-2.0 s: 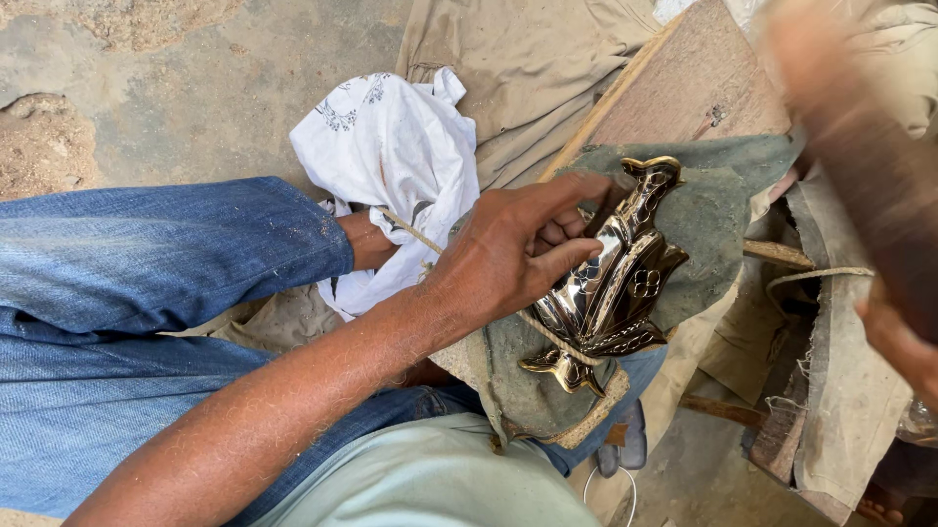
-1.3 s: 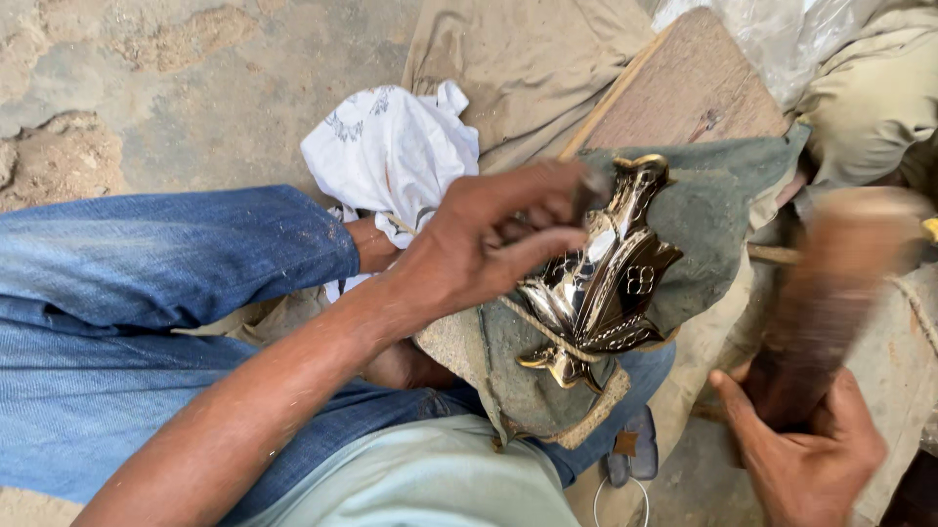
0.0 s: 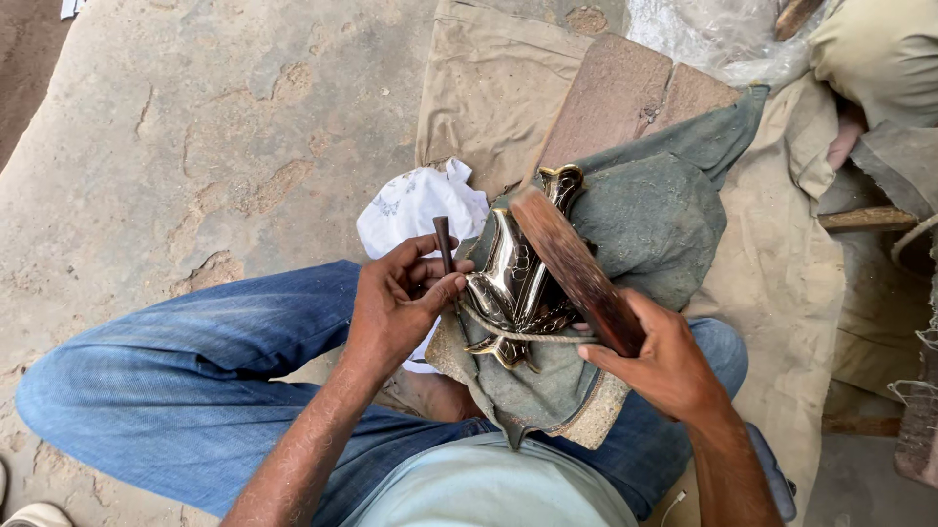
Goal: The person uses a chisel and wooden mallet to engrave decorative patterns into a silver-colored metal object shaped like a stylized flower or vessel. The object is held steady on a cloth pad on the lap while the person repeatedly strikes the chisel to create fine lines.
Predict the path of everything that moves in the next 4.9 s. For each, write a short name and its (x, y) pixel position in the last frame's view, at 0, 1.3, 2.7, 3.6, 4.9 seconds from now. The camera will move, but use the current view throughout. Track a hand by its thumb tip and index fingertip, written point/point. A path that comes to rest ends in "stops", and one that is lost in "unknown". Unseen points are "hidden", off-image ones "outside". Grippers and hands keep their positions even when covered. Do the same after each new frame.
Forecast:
small dark metal chisel: (444, 244) (445, 173) (515, 198) (451, 174) (448, 173)
wooden stick mallet: (577, 272) (621, 34) (730, 220) (619, 110) (493, 47)
left hand: (458, 279)/(453, 242) (468, 196)/(446, 171) (499, 222)/(529, 177) (472, 201)/(451, 177) (474, 193)/(453, 178)
right hand: (579, 350)/(586, 311) (631, 150)/(637, 83) (678, 295)/(714, 242) (682, 161)/(659, 96) (586, 84)/(522, 24)

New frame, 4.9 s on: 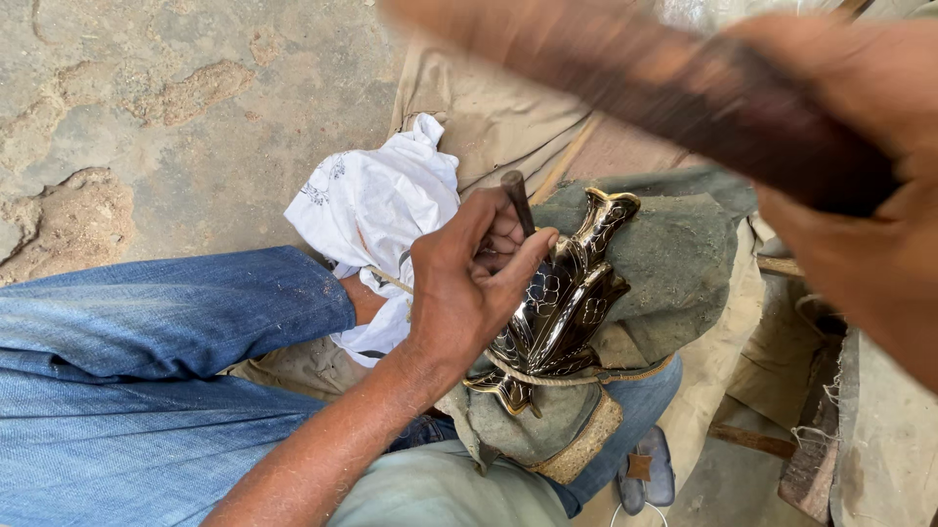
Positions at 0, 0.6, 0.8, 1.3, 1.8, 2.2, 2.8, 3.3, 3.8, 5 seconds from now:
small dark metal chisel: (520, 203) (567, 191) (585, 202) (620, 253) (633, 261) (608, 237) (603, 228) (550, 179) (541, 187) (533, 197)
wooden stick mallet: (660, 85) (737, 176) (749, 215) (777, 296) (802, 436) (798, 390) (756, 283) (851, 370) (779, 129) (731, 100)
left hand: (550, 239)/(525, 212) (568, 242)/(562, 186) (576, 250)/(581, 190) (600, 287)/(633, 230) (616, 300)/(671, 261) (588, 271)/(635, 213) (592, 263)/(632, 199) (560, 227)/(561, 161) (559, 239)/(540, 179) (556, 235)/(529, 199)
right hand: (770, 182)/(727, 79) (783, 252)/(768, 185) (775, 292)/(775, 227) (726, 367)/(778, 329) (697, 390)/(740, 396) (704, 414)/(735, 360) (745, 356)/(769, 331) (826, 306)/(849, 283) (800, 250)/(815, 192) (812, 210)/(748, 145)

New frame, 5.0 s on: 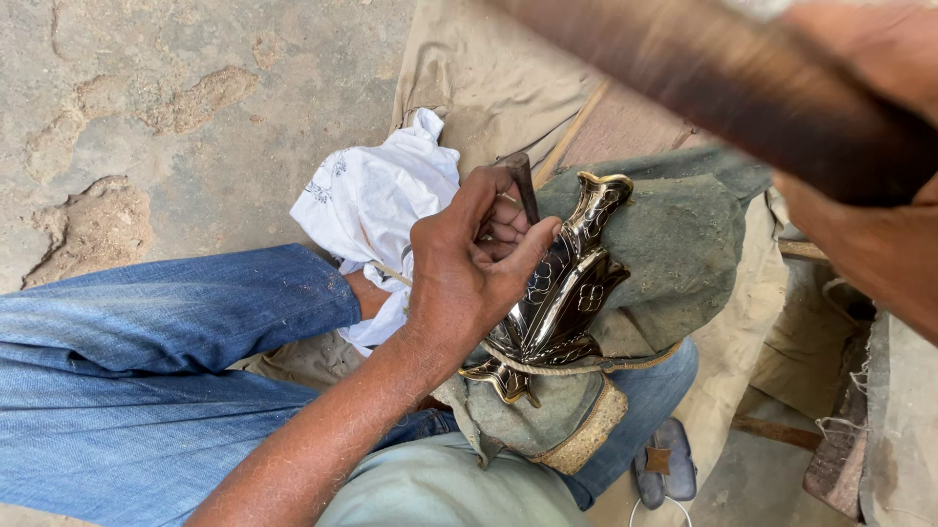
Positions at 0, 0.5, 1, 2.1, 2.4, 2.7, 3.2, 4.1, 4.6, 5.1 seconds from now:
small dark metal chisel: (526, 189) (576, 185) (621, 219) (591, 192) (560, 195) (538, 205) (568, 197) (641, 229) (657, 287) (661, 290)
wooden stick mallet: (725, 81) (739, 173) (758, 270) (752, 189) (761, 108) (701, 174) (912, 326) (753, 268) (740, 357) (762, 392)
left hand: (551, 226)/(523, 191) (570, 238)/(567, 176) (600, 259)/(630, 189) (581, 244)/(588, 181) (567, 244)/(558, 188) (557, 242)/(530, 213) (575, 248)/(568, 182) (618, 263)/(649, 207) (624, 307)/(696, 272) (665, 292)/(740, 294)
right hand: (814, 191)/(745, 126) (788, 233)/(786, 145) (749, 361)/(786, 309) (785, 261)/(785, 242) (753, 197)/(743, 112) (766, 180)/(741, 104) (785, 194)/(802, 175) (753, 357)/(778, 295) (684, 396)/(731, 374) (677, 378)/(719, 376)

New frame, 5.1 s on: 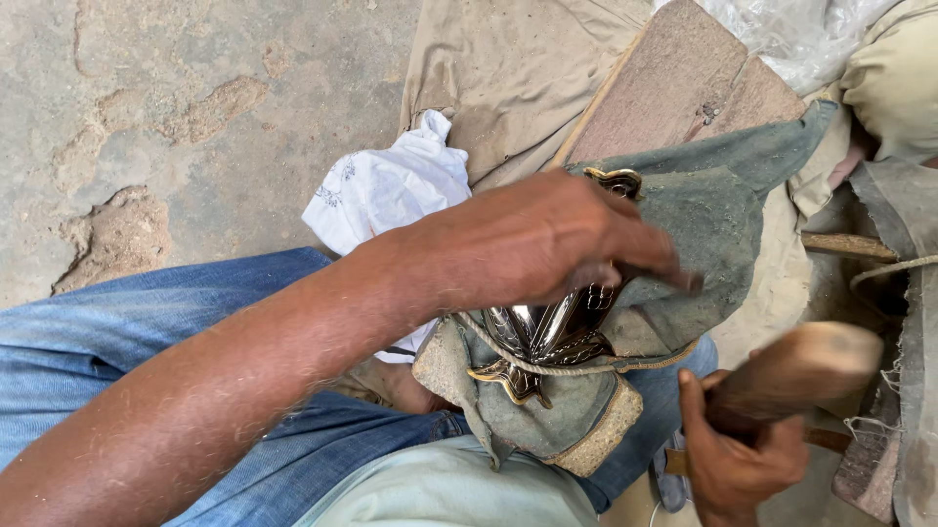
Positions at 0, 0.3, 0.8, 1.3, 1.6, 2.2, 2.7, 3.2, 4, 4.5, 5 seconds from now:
small dark metal chisel: (660, 274) (619, 197) (612, 200) (531, 219) (524, 224) (611, 212) (647, 241) (591, 209) (416, 299) (444, 364) (465, 338)
wooden stick mallet: (784, 384) (842, 436) (811, 145) (700, 188) (649, 170) (866, 321) (830, 259) (807, 157) (810, 333) (666, 387) (674, 389)
left hand: (664, 276)/(743, 275) (614, 244)/(632, 174) (591, 245)/(604, 179) (552, 243)/(517, 234) (547, 247)/(508, 255) (592, 257)/(605, 192) (616, 276)/(655, 219) (585, 255)/(589, 192) (454, 317)/(426, 308) (483, 384)/(463, 366) (503, 366)/(490, 337)
right hand: (693, 370)/(737, 368) (804, 396)/(843, 376) (796, 265)/(806, 239) (764, 186)/(739, 114) (824, 219)/(789, 146) (829, 313)/(854, 320) (763, 361)/(794, 319) (786, 318)/(812, 293) (730, 374)/(758, 352) (648, 396)/(647, 385) (663, 396)/(653, 389)

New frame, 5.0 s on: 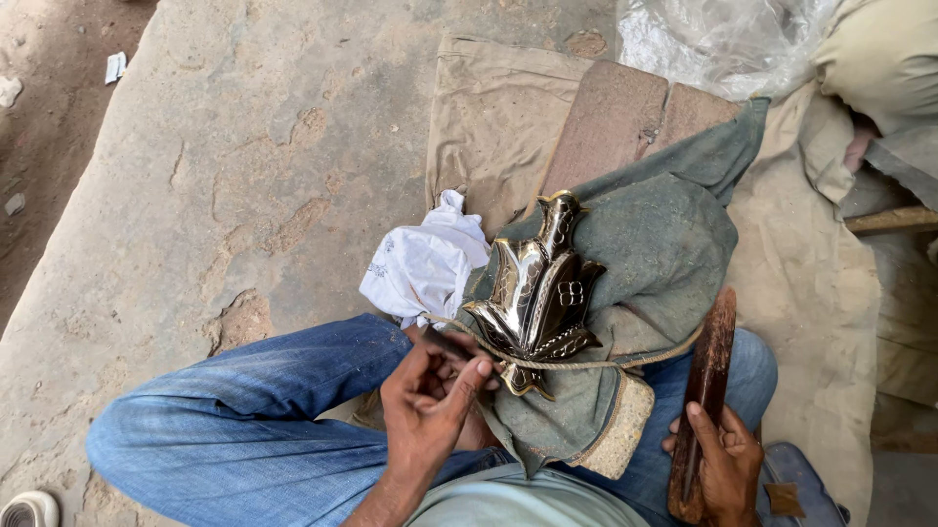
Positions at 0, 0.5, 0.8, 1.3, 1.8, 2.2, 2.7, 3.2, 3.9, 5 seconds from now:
small dark metal chisel: (448, 346) (427, 285) (483, 209) (528, 189) (526, 217) (484, 188) (474, 180) (436, 204) (439, 202) (495, 194)
wooden stick mallet: (703, 398) (688, 397) (762, 335) (752, 257) (716, 258) (699, 217) (650, 173) (756, 94) (475, 127) (679, 222)
left hand: (483, 364)/(472, 343) (455, 300)/(451, 287) (491, 239)/(484, 198) (520, 223)/(547, 165) (509, 226)/(547, 199) (477, 214)/(491, 167) (474, 220)/(469, 165) (461, 223)/(437, 205) (466, 220)/(443, 206) (490, 213)/(502, 167)
right hand: (692, 406)/(685, 403) (680, 390)/(678, 386) (714, 386)/(735, 360) (705, 346)/(720, 319) (688, 332)/(694, 300) (699, 275)/(730, 235) (682, 217)/(665, 156) (714, 210)/(694, 154) (549, 119)/(489, 73) (666, 295)/(688, 247)

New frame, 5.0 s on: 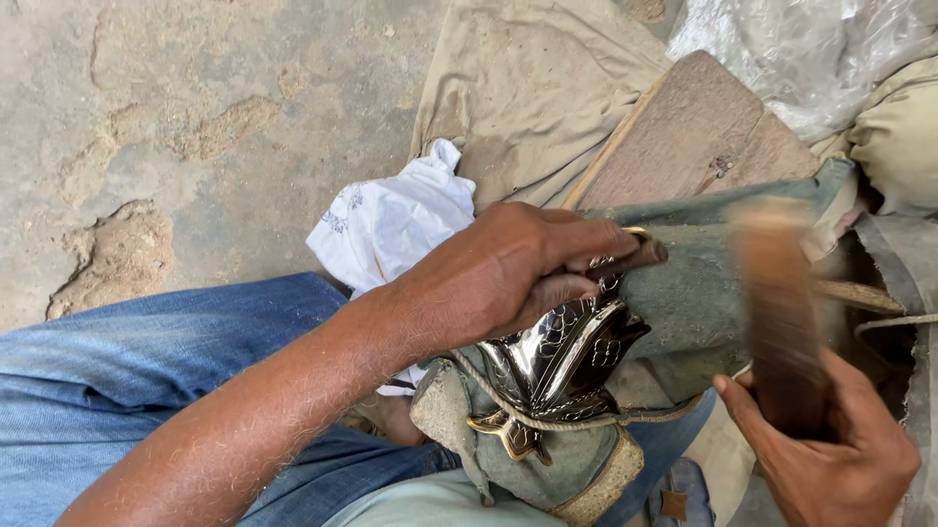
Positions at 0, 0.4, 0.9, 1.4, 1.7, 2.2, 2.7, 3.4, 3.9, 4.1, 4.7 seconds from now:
small dark metal chisel: (627, 262) (662, 277) (654, 314) (647, 257) (623, 226) (598, 213) (542, 207) (587, 203) (617, 238) (636, 251) (612, 224)
wooden stick mallet: (784, 322) (849, 431) (737, 410) (768, 330) (772, 268) (776, 245) (784, 104) (755, 197) (797, 271) (787, 311) (852, 326)
left hand: (612, 286)/(649, 229) (620, 315)/(677, 254) (617, 329)/(691, 296) (620, 288)/(670, 231) (604, 263)/(629, 201) (583, 253)/(595, 201) (569, 251)/(539, 223) (589, 257)/(587, 197) (600, 285)/(621, 217) (609, 296)/(644, 226) (596, 270)/(631, 202)
right hand: (739, 395)/(786, 355) (759, 458)/(815, 399) (709, 460)/(750, 438) (754, 429)/(773, 405) (785, 365)/(811, 337) (797, 346)/(807, 296) (852, 212)/(848, 146) (804, 234)/(808, 182) (799, 363)/(824, 290) (785, 392)/(814, 322) (771, 398)/(806, 365)

